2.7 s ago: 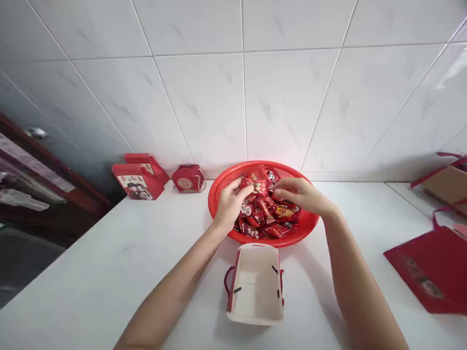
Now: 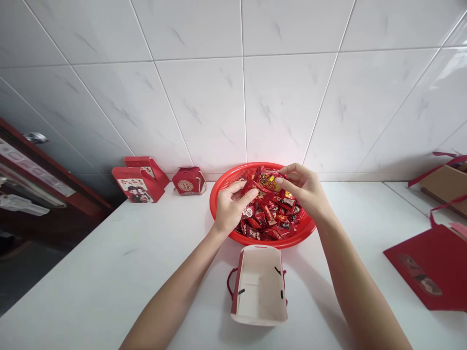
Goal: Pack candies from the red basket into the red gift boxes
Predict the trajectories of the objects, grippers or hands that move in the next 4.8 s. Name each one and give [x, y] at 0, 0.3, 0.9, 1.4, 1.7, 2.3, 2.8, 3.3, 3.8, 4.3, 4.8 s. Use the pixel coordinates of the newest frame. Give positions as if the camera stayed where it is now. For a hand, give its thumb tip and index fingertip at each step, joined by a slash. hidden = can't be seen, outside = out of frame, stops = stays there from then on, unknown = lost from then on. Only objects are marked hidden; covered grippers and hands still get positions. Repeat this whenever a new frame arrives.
red and yellow snack packet: [269, 181] [258, 176] [250, 177] [251, 178] [252, 178] [259, 183] [260, 182] [263, 184] [264, 182] [258, 180] [257, 178]
handful of red wrapped candies: [250, 189] [243, 180] [240, 182] [239, 184] [240, 184] [245, 189] [245, 190] [249, 192] [248, 191] stops
left hand: [261, 190]/[259, 185] [248, 181]/[245, 179] [240, 178]/[236, 180] [241, 179]/[237, 179] [240, 180]/[236, 181] [249, 184]/[246, 184] [247, 185]/[245, 184] [257, 190]/[256, 181] [254, 187]/[252, 180] [249, 185]/[246, 184] [251, 185]/[247, 184]
right hand: [273, 178]/[280, 178] [274, 183]/[274, 182] [276, 207]/[274, 215] [268, 223]/[265, 223] [272, 207]/[273, 207] [280, 180]/[278, 184] [271, 185]/[274, 185] [273, 183]/[276, 180] [275, 182]/[281, 184] [280, 178]/[277, 175] [274, 184]/[277, 180]

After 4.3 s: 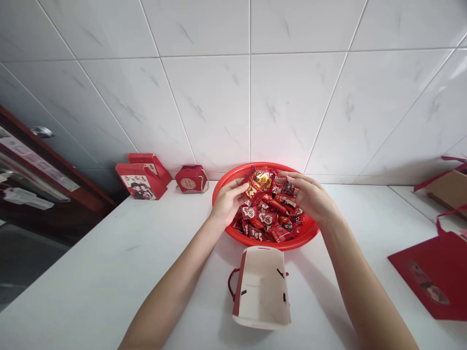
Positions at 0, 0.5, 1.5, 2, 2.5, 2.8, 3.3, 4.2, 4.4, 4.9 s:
red and yellow snack packet: [263, 180] [262, 178] [265, 181] [264, 180] [257, 178] stops
left hand: [253, 185]/[250, 183] [255, 184]/[251, 183] [260, 186]/[256, 186] [261, 188]/[256, 193] [248, 182]/[244, 187] [244, 181]/[239, 184] [245, 181]/[240, 185] [240, 181]/[237, 184] stops
right hand: [285, 178]/[281, 175] [279, 185]/[281, 181] [263, 191]/[262, 183] [259, 194]/[266, 186] [273, 185]/[272, 191] [271, 222]/[260, 212] [275, 227]/[270, 230] [278, 206]/[277, 209] [284, 216]/[274, 210] [279, 203]/[279, 207]

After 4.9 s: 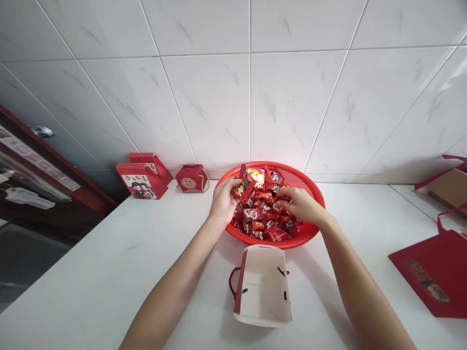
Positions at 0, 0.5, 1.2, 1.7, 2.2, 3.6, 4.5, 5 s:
red and yellow snack packet: [255, 178] [257, 176] [260, 177] [264, 182] [267, 182] [268, 180] [267, 182] [261, 176]
handful of red wrapped candies: [243, 190] [245, 191] [246, 191] [249, 193] [247, 193] [250, 200] [251, 200] [248, 195]
left hand: [241, 180]/[238, 182] [244, 180]/[239, 183] [247, 181]/[244, 183] [251, 183]/[246, 186] [253, 183]/[251, 182] [263, 187]/[256, 187] [262, 190]/[252, 188] [256, 185]/[247, 183]
right hand: [279, 202]/[280, 206] [288, 178]/[293, 181] [280, 191]/[282, 194] [272, 213]/[264, 197] [264, 191]/[267, 180] [268, 186]/[270, 178] [271, 186]/[268, 179] [270, 206]/[266, 211]

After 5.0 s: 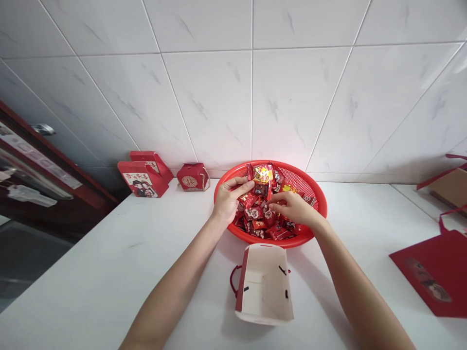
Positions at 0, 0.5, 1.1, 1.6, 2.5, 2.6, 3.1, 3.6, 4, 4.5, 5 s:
red and yellow snack packet: [263, 175] [263, 176] [271, 183] [274, 183] [279, 186] [280, 186] [279, 182] [270, 185] [265, 186] [268, 185] [278, 179]
left hand: [257, 183]/[248, 182] [259, 186]/[248, 182] [257, 190]/[250, 188] [262, 189]/[255, 188] [262, 192]/[258, 188] [264, 191]/[259, 188] [264, 187]/[260, 184] [252, 186]/[260, 186] [247, 192]/[254, 192] [257, 195]/[259, 196] [260, 180]/[263, 185]
right hand: [271, 204]/[267, 209] [275, 215]/[269, 217] [285, 186]/[287, 202] [289, 185]/[294, 201] [295, 171]/[294, 184] [296, 170]/[297, 185] [291, 173]/[291, 177] [276, 178]/[278, 182] [265, 185]/[272, 186] [269, 183]/[277, 181] [282, 175]/[285, 175]

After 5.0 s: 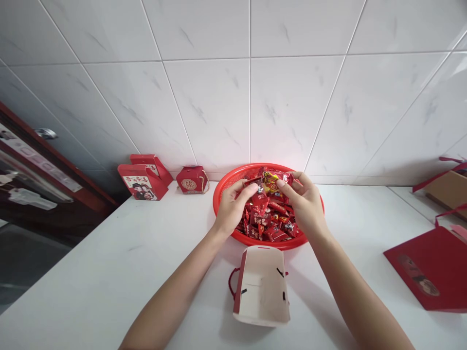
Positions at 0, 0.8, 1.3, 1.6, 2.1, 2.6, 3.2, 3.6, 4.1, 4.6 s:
open red gift box with white interior: [261, 286] [261, 286] [261, 286] [261, 286] [261, 286] [261, 286] [261, 286] [265, 297] [267, 300] [271, 305]
red and yellow snack packet: [275, 182] [283, 177] [287, 216] [280, 240] [268, 272] [257, 294] [259, 303] [261, 307] [263, 308] [266, 311]
dark red snack packet with cream label: hidden hidden [246, 202] [228, 304] outside outside outside outside outside [276, 267]
handful of red wrapped candies: [255, 197] [253, 196] [226, 201] [213, 265] outside outside outside outside outside [243, 239]
left hand: [258, 183]/[261, 188] [259, 184]/[259, 187] [233, 193]/[236, 176] [213, 285]/[242, 265] outside outside outside outside outside [264, 254]/[273, 231]
right hand: [279, 178]/[283, 178] [291, 171]/[291, 174] [291, 205]/[291, 195] [281, 232]/[283, 233] [276, 268]/[281, 276] [260, 296]/[270, 305] [273, 289]/[272, 306] [275, 308]/[273, 319] unknown

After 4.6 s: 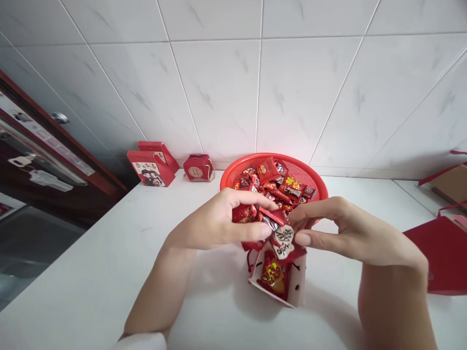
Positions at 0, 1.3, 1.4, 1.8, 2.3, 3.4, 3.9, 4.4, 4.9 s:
open red gift box with white interior: [278, 274] [277, 273] [277, 273] [281, 274] [280, 272] [283, 271] [287, 270] stops
dark red snack packet with cream label: [285, 241] [270, 275] [270, 273] [267, 279] [262, 271] hidden [268, 265] [267, 269] [266, 273]
handful of red wrapped candies: [252, 219] [241, 271] [240, 270] [238, 268] [236, 267] [239, 267] stops
left hand: [272, 232]/[280, 213] [243, 284]/[246, 287] [241, 285]/[244, 287] [239, 281]/[247, 287] [241, 278]/[241, 286] [243, 281]/[241, 286] [244, 281]/[240, 285] [244, 279]/[243, 285] [246, 278]/[241, 283]
right hand: [290, 238]/[286, 242] [285, 279]/[291, 292] [283, 282]/[288, 290] [277, 281]/[278, 283] [294, 282]/[309, 294] unknown

